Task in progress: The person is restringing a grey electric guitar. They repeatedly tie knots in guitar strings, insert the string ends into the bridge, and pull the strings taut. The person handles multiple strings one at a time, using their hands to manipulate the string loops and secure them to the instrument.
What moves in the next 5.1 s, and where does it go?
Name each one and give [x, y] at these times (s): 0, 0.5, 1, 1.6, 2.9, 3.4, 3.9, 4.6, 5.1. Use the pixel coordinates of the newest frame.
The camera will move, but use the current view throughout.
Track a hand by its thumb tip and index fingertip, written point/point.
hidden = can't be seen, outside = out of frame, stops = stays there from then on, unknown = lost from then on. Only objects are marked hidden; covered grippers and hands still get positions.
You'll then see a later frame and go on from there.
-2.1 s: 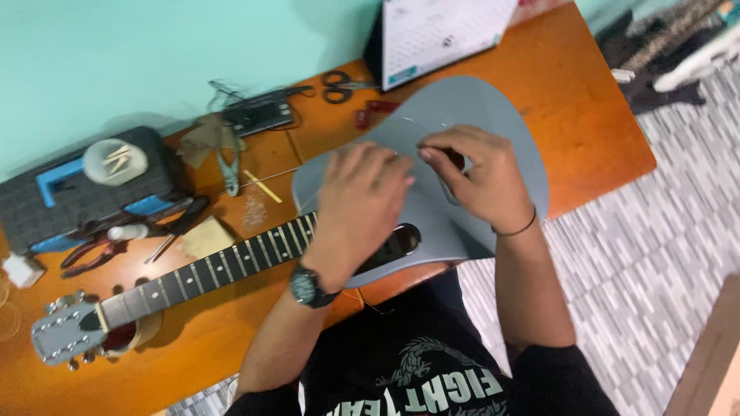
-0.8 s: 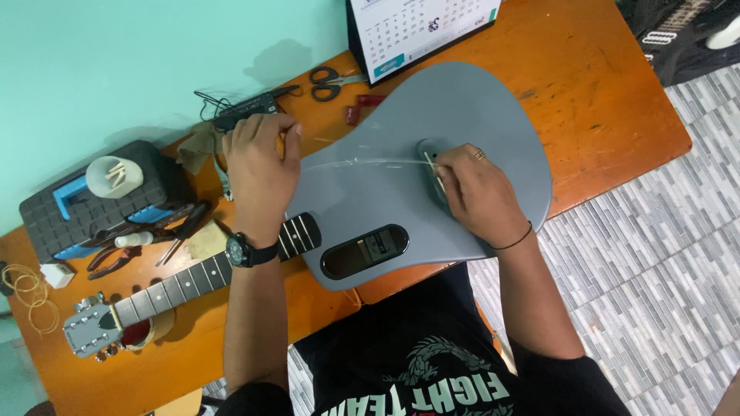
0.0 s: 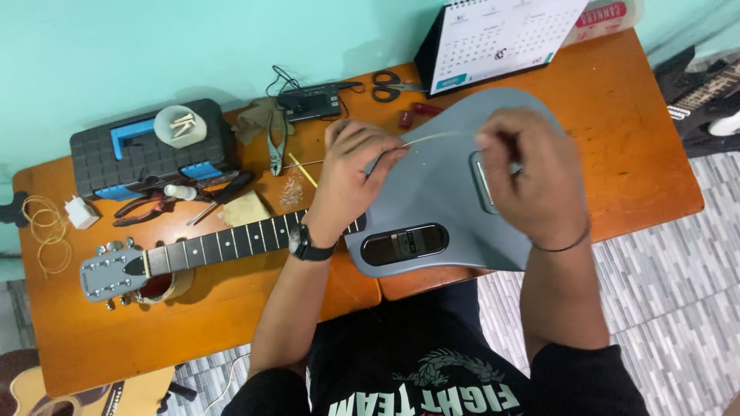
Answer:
bronze guitar string: [430, 138] [397, 124] [413, 123] [392, 117] [385, 108] [332, 95] [356, 115] [366, 150] [375, 134]
left hand: [402, 149]/[406, 147] [391, 136]/[397, 136] [390, 149]/[396, 151] [391, 139]/[395, 142] [299, 109]/[309, 121] [261, 142]/[219, 94] [332, 146]/[337, 135] [353, 168]/[342, 180] [347, 173]/[345, 142]
right hand: [484, 130]/[488, 131] [461, 97]/[464, 114] [467, 76]/[456, 93] [399, 117]/[395, 126] [507, 76]/[478, 99] [367, 51]/[358, 87] [410, 66]/[393, 91] [372, 170]/[364, 155] [375, 158]/[377, 162]

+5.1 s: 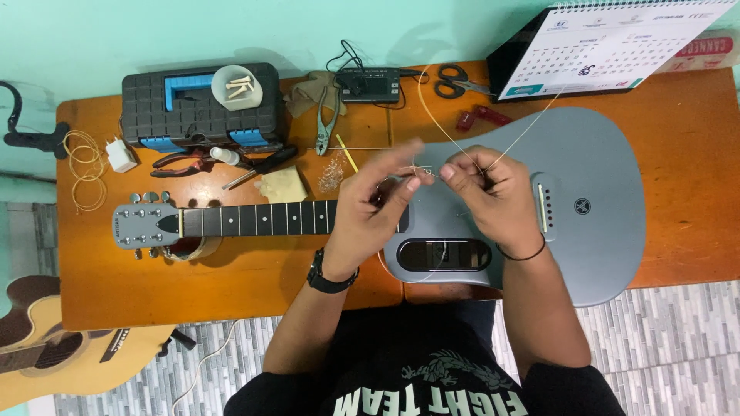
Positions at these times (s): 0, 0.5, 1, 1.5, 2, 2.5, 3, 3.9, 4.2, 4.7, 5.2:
bronze guitar string: [451, 141] [424, 163] [437, 174] [475, 167] [477, 170] [483, 176] [421, 185] [430, 178] [425, 181] [426, 190] [431, 219]
left hand: [415, 178]/[422, 146] [410, 174]/[426, 167] [409, 190]/[410, 178] [414, 183]/[422, 176] [410, 166]/[423, 168] [413, 165]/[427, 168] [394, 169]/[400, 174] [427, 188]/[428, 183] [438, 188]/[436, 174] [434, 191]/[430, 180] [427, 194]/[425, 189]
right hand: [441, 164]/[442, 169] [428, 177]/[423, 173] [426, 183]/[425, 182] [446, 175]/[441, 177] [444, 170]/[443, 169] [450, 175]/[447, 174] [425, 174]/[424, 175] [439, 179]/[449, 173] [438, 182]/[449, 181] [436, 190]/[442, 192] [435, 191]/[435, 191]

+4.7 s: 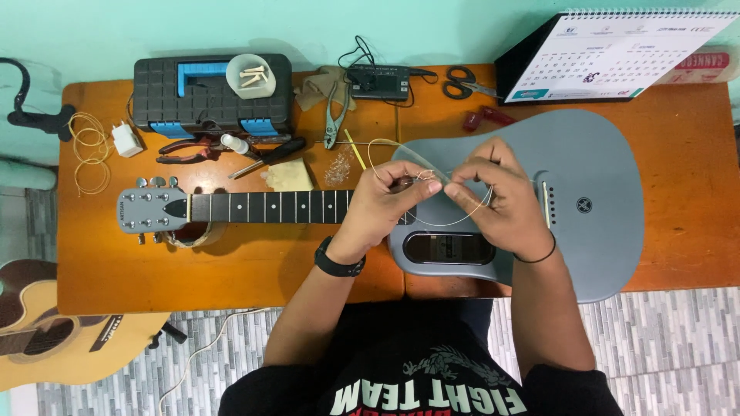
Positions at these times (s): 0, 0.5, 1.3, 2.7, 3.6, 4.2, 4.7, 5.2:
bronze guitar string: [437, 183] [440, 210] [438, 205] [463, 185] [489, 170] [416, 160] [332, 116] [361, 155]
left hand: [445, 183]/[442, 173] [438, 187]/[436, 181] [418, 177]/[420, 160] [420, 175]/[414, 175] [404, 148]/[398, 146] [298, 97]/[294, 69] [174, 142]/[184, 101] [351, 184]/[342, 170]
right hand: [447, 183]/[452, 184] [446, 184]/[446, 183] [452, 179]/[441, 185] [473, 174]/[469, 173] [518, 158]/[516, 159] [468, 94]/[470, 104] [378, 96]/[370, 83] [349, 149]/[344, 163]

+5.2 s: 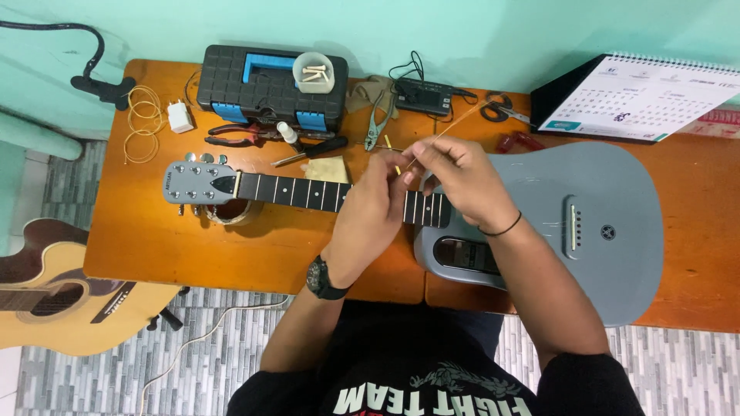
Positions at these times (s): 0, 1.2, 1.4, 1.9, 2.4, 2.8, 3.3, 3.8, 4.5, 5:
bronze guitar string: [422, 153] [361, 207] [354, 200] [310, 193] [361, 202] [321, 208] [363, 202] [394, 239] [399, 229] [405, 207]
left hand: [408, 178]/[402, 164] [350, 218]/[371, 221] [326, 223]/[340, 246] [264, 202]/[288, 214] [342, 237]/[362, 253] [291, 209]/[314, 221] [370, 227]/[377, 222] [376, 242]/[391, 260] [372, 213]/[390, 224] [376, 201]/[393, 215]
right hand: [413, 146]/[403, 159] [392, 197]/[374, 197] [402, 157]/[387, 152] [360, 199]/[365, 206] [406, 157]/[381, 150] [353, 204]/[352, 211] [394, 235]/[378, 226] [393, 219]/[381, 226] [384, 227]/[390, 227] [416, 208]/[427, 181]

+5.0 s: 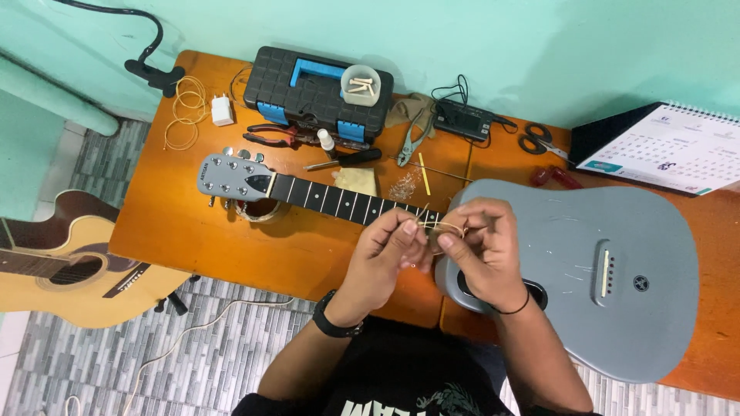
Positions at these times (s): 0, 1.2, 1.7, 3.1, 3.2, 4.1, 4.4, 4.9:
bronze guitar string: [439, 231] [459, 249] [446, 244] [423, 261] [420, 253] [389, 261] [377, 273] [357, 251]
left hand: [411, 222]/[427, 238] [451, 244]/[460, 238] [437, 231]/[443, 228] [418, 274]/[425, 285] [411, 263]/[422, 266] [394, 297]/[406, 296] [388, 307]/[392, 314] [339, 244]/[339, 232]
right hand: [449, 234]/[465, 208] [467, 235]/[455, 230] [453, 244]/[451, 226] [445, 226]/[436, 231] [440, 224]/[433, 226] [396, 229]/[387, 235] [378, 246]/[373, 253] [377, 243]/[368, 239]

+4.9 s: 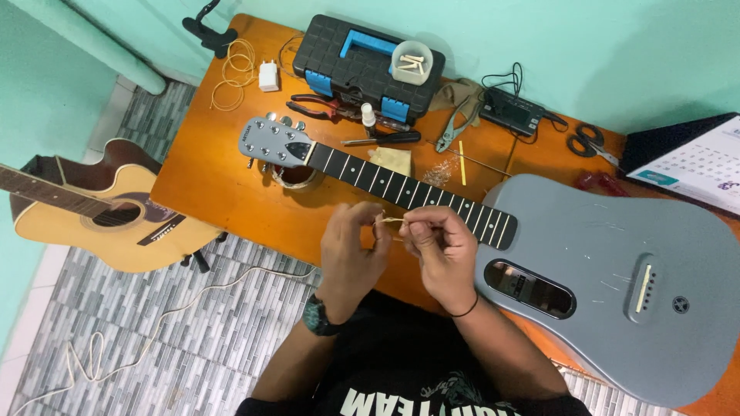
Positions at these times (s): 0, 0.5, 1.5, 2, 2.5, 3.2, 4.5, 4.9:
bronze guitar string: [394, 225] [311, 216] [210, 97] [214, 81] [221, 82] [227, 79] [213, 58] [213, 58]
left hand: [376, 217]/[379, 204] [306, 216]/[307, 208] [211, 90]/[206, 90] [207, 75]/[206, 82] [211, 82]/[210, 86] [226, 83]/[219, 75] [204, 92]/[204, 83] [178, 164]/[182, 160]
right hand: [416, 219]/[406, 215] [335, 212]/[332, 185] [287, 202]/[278, 200] [280, 205]/[270, 205] [276, 211]/[269, 214] [279, 215]/[277, 220] [282, 224]/[281, 229] [253, 212]/[243, 197]

